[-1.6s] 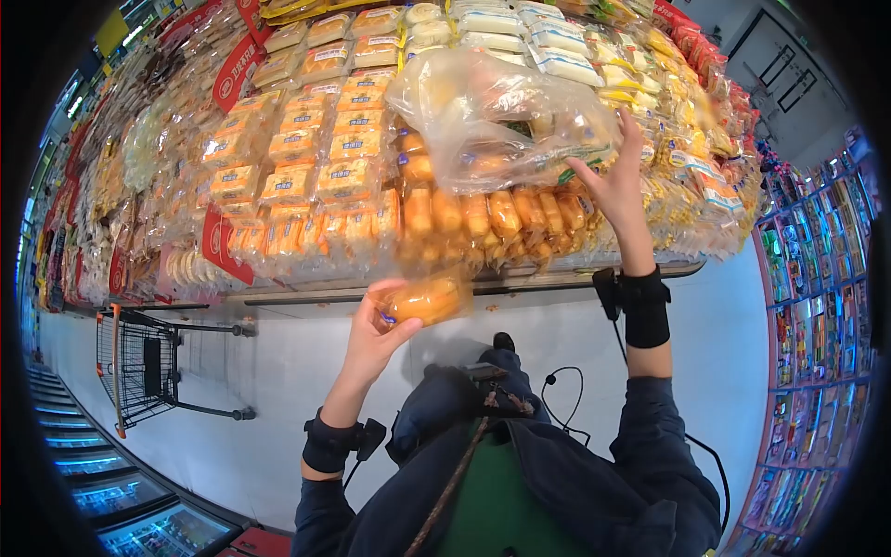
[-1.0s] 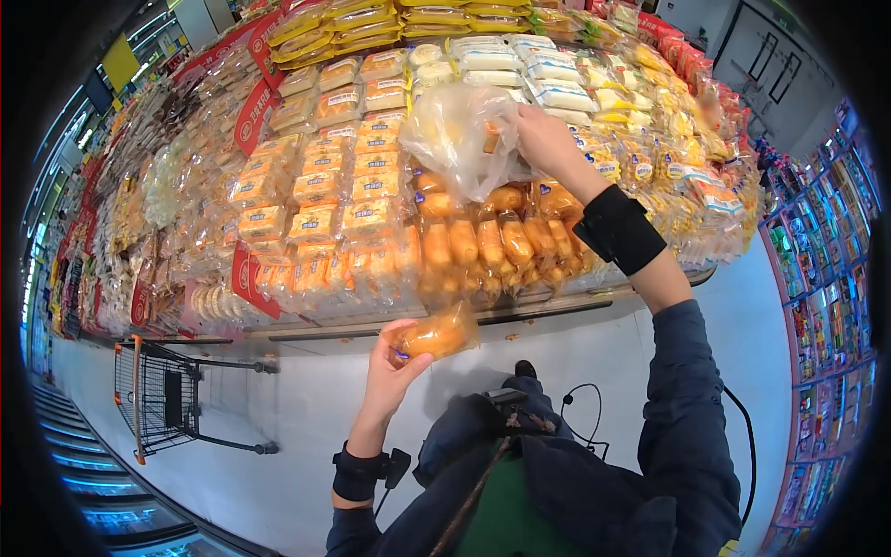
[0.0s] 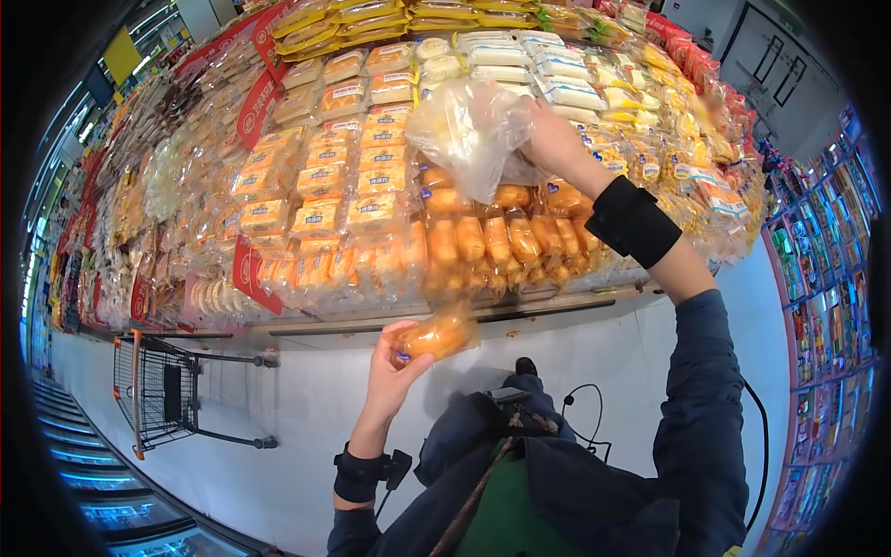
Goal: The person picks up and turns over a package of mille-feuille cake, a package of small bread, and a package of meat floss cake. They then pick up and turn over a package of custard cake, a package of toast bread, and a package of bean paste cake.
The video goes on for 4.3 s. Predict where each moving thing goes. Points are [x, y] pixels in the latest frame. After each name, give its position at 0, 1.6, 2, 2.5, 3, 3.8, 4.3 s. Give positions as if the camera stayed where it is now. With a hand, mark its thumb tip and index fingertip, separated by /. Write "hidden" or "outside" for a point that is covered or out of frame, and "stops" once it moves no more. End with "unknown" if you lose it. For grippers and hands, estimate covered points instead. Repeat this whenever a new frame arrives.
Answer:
clear plastic bag of snacks: [468, 134] [329, 61] [337, 63] [341, 78] stops
wrapped small golden bread roll: [434, 337] [368, 342] [383, 344] [399, 310] [465, 321] [465, 321] [485, 322]
left hand: [432, 357]/[414, 322] [369, 361]/[348, 338] [381, 363]/[362, 339] [391, 328]/[374, 298] [444, 328]/[441, 303] [450, 337]/[437, 310] [466, 337]/[441, 301]
right hand: [517, 136]/[511, 114] outside [322, 16]/[325, 4] [462, 280]/[439, 230] [497, 316]/[487, 277] [502, 324]/[490, 290] [507, 333]/[503, 299]

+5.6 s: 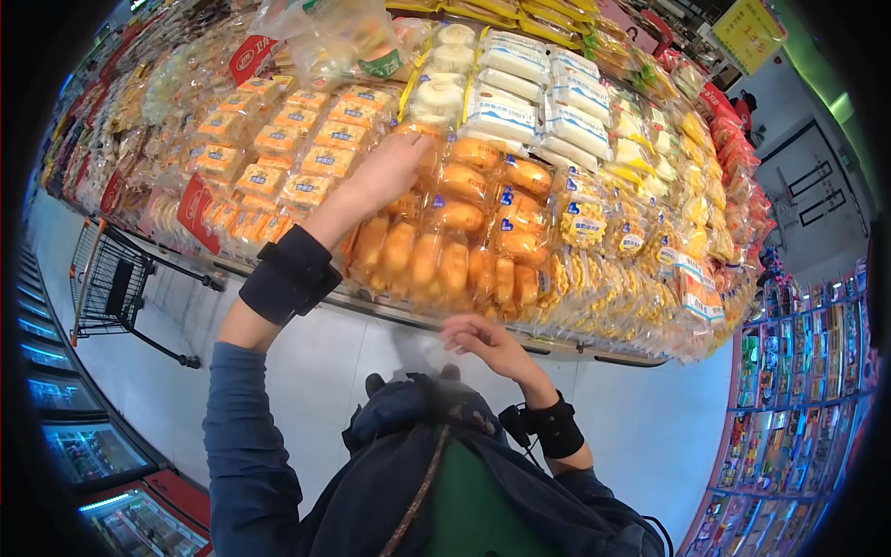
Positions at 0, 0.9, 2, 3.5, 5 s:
left hand: [411, 173]/[427, 146] [413, 167]/[430, 145] [420, 189]/[441, 153] [328, 265]/[331, 219] [332, 344]/[334, 318]
right hand: [459, 339]/[446, 324] [463, 335]/[452, 324] [471, 340]/[459, 329] [455, 328]/[446, 321] [434, 370]/[426, 360]

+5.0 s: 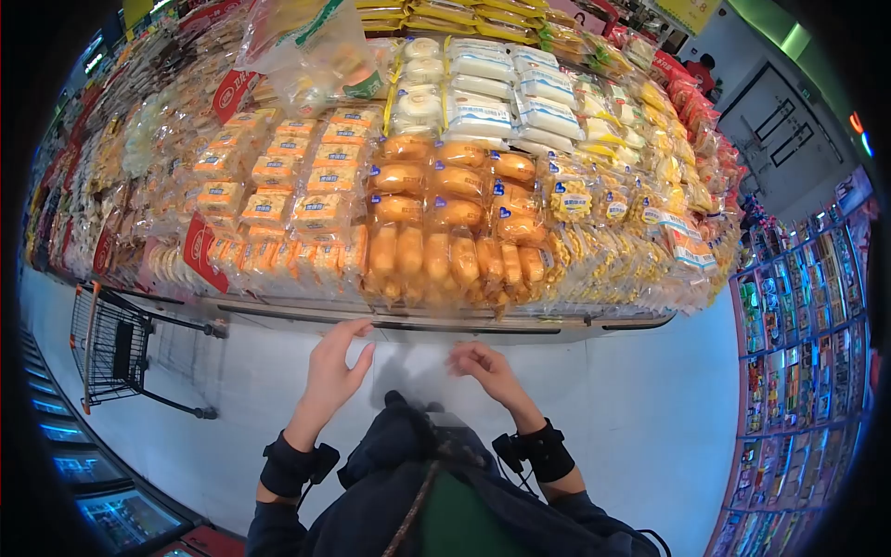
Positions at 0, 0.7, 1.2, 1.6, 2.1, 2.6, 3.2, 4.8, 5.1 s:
left hand: [368, 347]/[367, 322] [347, 376]/[342, 352] [330, 385]/[324, 363] stops
right hand: [466, 356]/[456, 349] [527, 234]/[521, 202] [405, 217]/[386, 186] [394, 216]/[379, 187] [518, 217]/[519, 188] [517, 207]/[516, 180] [516, 188]/[510, 162] [507, 209]/[506, 189] [501, 207]/[507, 194]

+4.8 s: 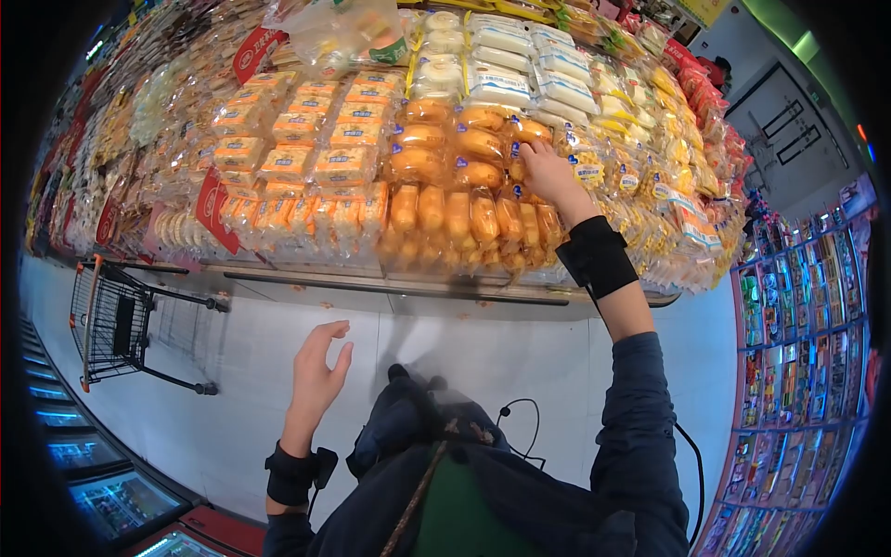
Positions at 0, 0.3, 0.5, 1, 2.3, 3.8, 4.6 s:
clear plastic bag of snacks: [341, 33] [341, 33] [341, 33] [341, 33] [341, 33] [341, 33] outside
left hand: [349, 346]/[344, 327] [350, 349]/[346, 328] [351, 350]/[347, 330] [361, 339]/[361, 318] [418, 333]/[416, 313] [234, 214]/[239, 200] [197, 198]/[197, 179]
right hand: [526, 173]/[525, 154] [520, 170]/[526, 159] [511, 171]/[519, 159] [529, 283]/[531, 274] [484, 337]/[484, 319] [328, 217]/[310, 208] [325, 32]/[325, 33]

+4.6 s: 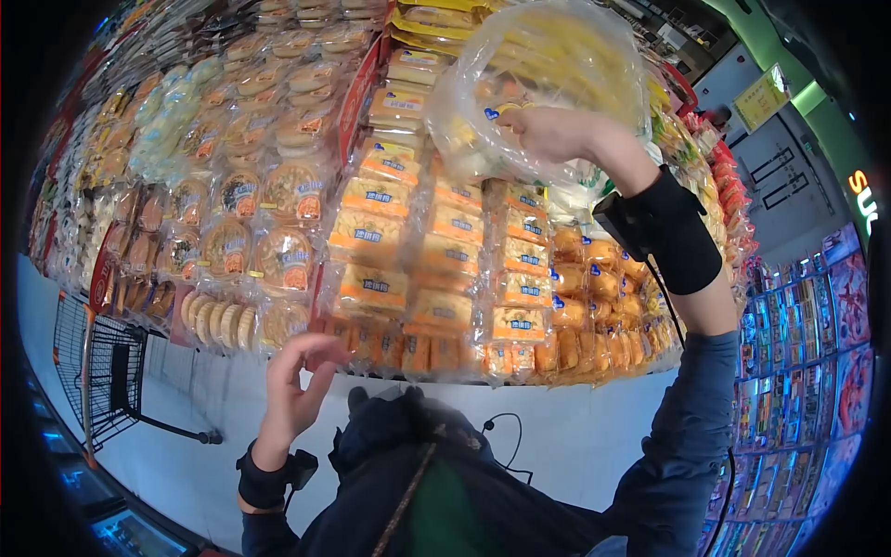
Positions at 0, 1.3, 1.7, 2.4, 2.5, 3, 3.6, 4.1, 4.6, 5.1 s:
clear plastic bag of snacks: [536, 91] [534, 128] [536, 134] [539, 150] [540, 147] [533, 143] [533, 176] stops
orange-and-yellow cake packet with blue label: hidden [530, 168] [525, 158] [533, 165] [529, 167] [536, 156] [581, 157] [531, 378] [545, 379] [550, 383]
left hand: [329, 364]/[332, 342] [301, 384]/[300, 363] [304, 382]/[303, 361] [306, 387]/[306, 367] [307, 387]/[306, 368] [317, 385]/[318, 368] [342, 383]/[344, 359] [493, 398]/[502, 337] [504, 394]/[536, 361] [517, 398]/[542, 399]
right hand: [515, 141]/[498, 131] [520, 146]/[519, 148] [527, 172]/[537, 166] [529, 183]/[543, 176] [532, 189]/[540, 175] [538, 169]/[553, 152] [586, 188]/[619, 151] [524, 390]/[568, 368] [548, 399]/[577, 361] [545, 391]/[581, 380]

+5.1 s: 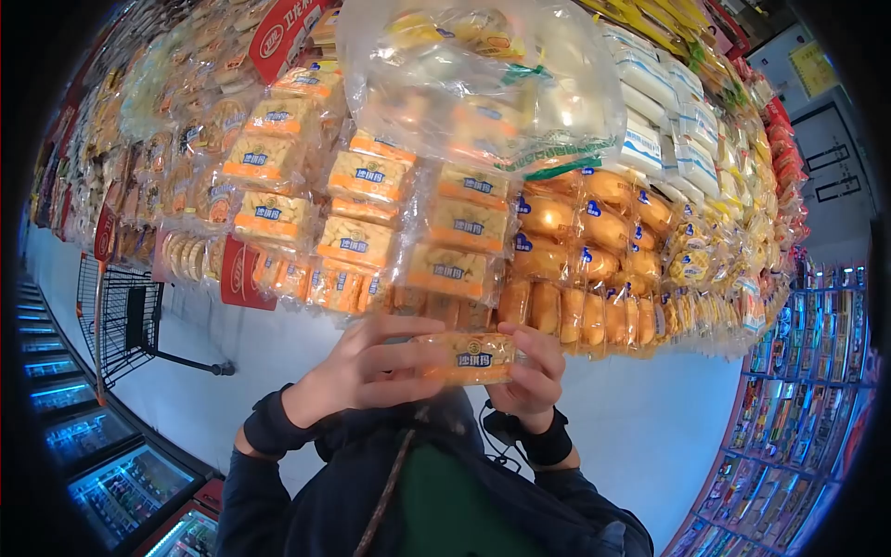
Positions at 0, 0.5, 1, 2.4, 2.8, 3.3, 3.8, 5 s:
orange-and-yellow cake packet with blue label: [468, 358] [420, 378] [349, 419] [443, 482] [536, 456] [542, 441] [429, 426] [355, 244]
left hand: [421, 369]/[438, 381] [384, 396]/[391, 387] [343, 441]/[320, 401] [420, 491]/[421, 460] [511, 473]/[523, 436] [526, 462]/[533, 424] [429, 442]/[424, 409] [342, 261]/[356, 213]
right hand: [471, 366]/[507, 365] [449, 388]/[460, 370] [377, 413]/[373, 394] [454, 502]/[448, 477] [540, 473]/[548, 447] [548, 454]/[554, 430] [485, 436]/[492, 411] [478, 434]/[475, 421]

